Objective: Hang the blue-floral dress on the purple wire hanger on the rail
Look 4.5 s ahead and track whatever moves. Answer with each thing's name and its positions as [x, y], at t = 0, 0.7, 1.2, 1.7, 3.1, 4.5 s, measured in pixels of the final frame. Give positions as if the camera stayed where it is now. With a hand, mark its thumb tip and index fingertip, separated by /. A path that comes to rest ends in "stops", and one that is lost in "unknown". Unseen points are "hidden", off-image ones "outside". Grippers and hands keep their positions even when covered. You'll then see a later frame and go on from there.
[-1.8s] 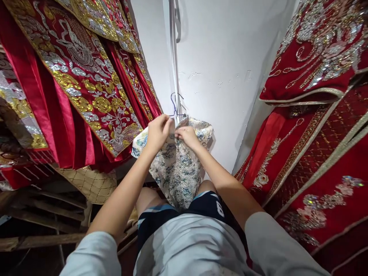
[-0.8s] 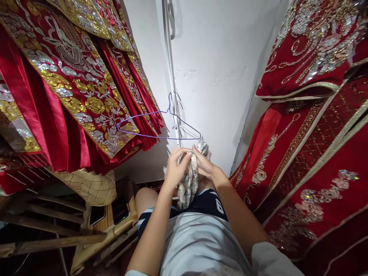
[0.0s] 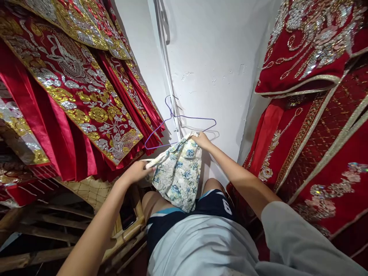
blue-floral dress: [178, 170] [183, 163] [192, 158] [183, 161] [177, 155] [175, 158]
purple wire hanger: [177, 126] [175, 124] [175, 122] [174, 123] [172, 121] [179, 122]
left hand: [156, 168]/[149, 172] [156, 130]/[157, 133] [154, 128]/[152, 136] [152, 131]/[150, 135] [163, 155]/[163, 152] [184, 176]/[177, 166]
right hand: [190, 136]/[191, 138] [203, 128]/[205, 118] [206, 118]/[205, 123] [217, 121]/[209, 123] [213, 120]/[213, 127] [185, 171]/[191, 175]

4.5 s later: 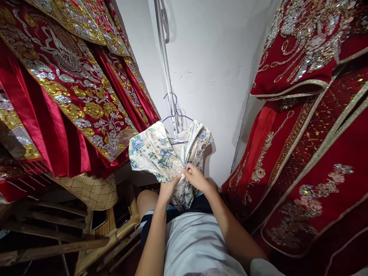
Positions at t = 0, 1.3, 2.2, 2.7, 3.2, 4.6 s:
blue-floral dress: [171, 157] [174, 159] [171, 164] [189, 169] [187, 182] [175, 170]
purple wire hanger: [174, 125] [174, 125] [174, 125] [174, 125] [174, 125] [181, 127]
left hand: [180, 175]/[173, 166] [185, 177]/[182, 180] unknown
right hand: [180, 171]/[186, 174] [177, 118]/[176, 123] [180, 161]/[180, 168] [194, 160]/[198, 168] [182, 161]/[182, 158] [189, 140]/[195, 145]

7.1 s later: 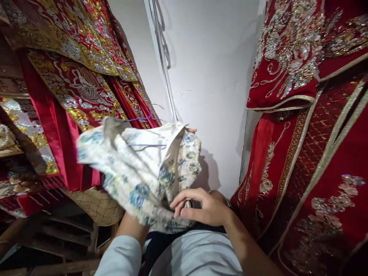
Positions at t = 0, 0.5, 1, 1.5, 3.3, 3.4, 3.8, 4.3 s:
blue-floral dress: [148, 175] [175, 181] [166, 179] [172, 174] [179, 172] [184, 173] [190, 192] [192, 193]
right hand: [178, 216]/[169, 208] [191, 185]/[195, 192] [177, 191]/[181, 199] [184, 187]/[186, 193] [186, 170]/[188, 175] [190, 171]/[192, 175] [192, 167]/[189, 172] [190, 172]/[191, 172]

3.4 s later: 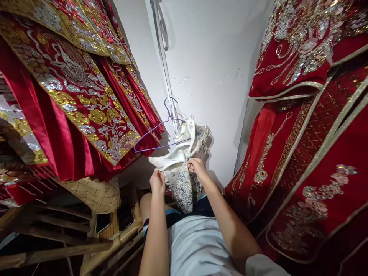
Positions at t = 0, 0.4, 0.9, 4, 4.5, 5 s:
blue-floral dress: [182, 165] [188, 183] [190, 184] [137, 201] [178, 156] [175, 157]
purple wire hanger: [169, 132] [169, 132] [169, 132] [137, 164] [175, 120] [172, 123]
left hand: [160, 161]/[164, 162] [181, 157]/[184, 159] [187, 190]/[188, 188] [154, 124]/[161, 140] [146, 152]/[155, 148] unknown
right hand: [189, 162]/[190, 167] [190, 158]/[187, 164] [189, 163]/[189, 163] [182, 148]/[183, 152] [214, 122]/[211, 128] unknown

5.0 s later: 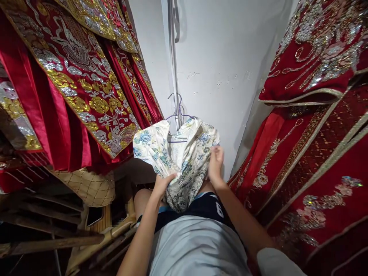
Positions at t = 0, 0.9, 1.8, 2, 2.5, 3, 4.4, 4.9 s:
blue-floral dress: [176, 154] [172, 155] [171, 149] [170, 147] [182, 145] [175, 149] [185, 179] [191, 183]

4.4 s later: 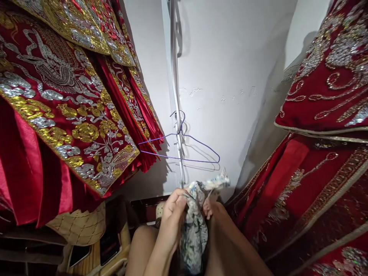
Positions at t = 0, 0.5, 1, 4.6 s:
blue-floral dress: [194, 222] [206, 239] [186, 212] [179, 196]
left hand: [187, 196]/[189, 201] [185, 206]/[202, 200] [151, 192]/[152, 196] unknown
right hand: [205, 200]/[204, 214] [191, 223]/[191, 222] [200, 169]/[192, 152] [203, 218]/[198, 223]

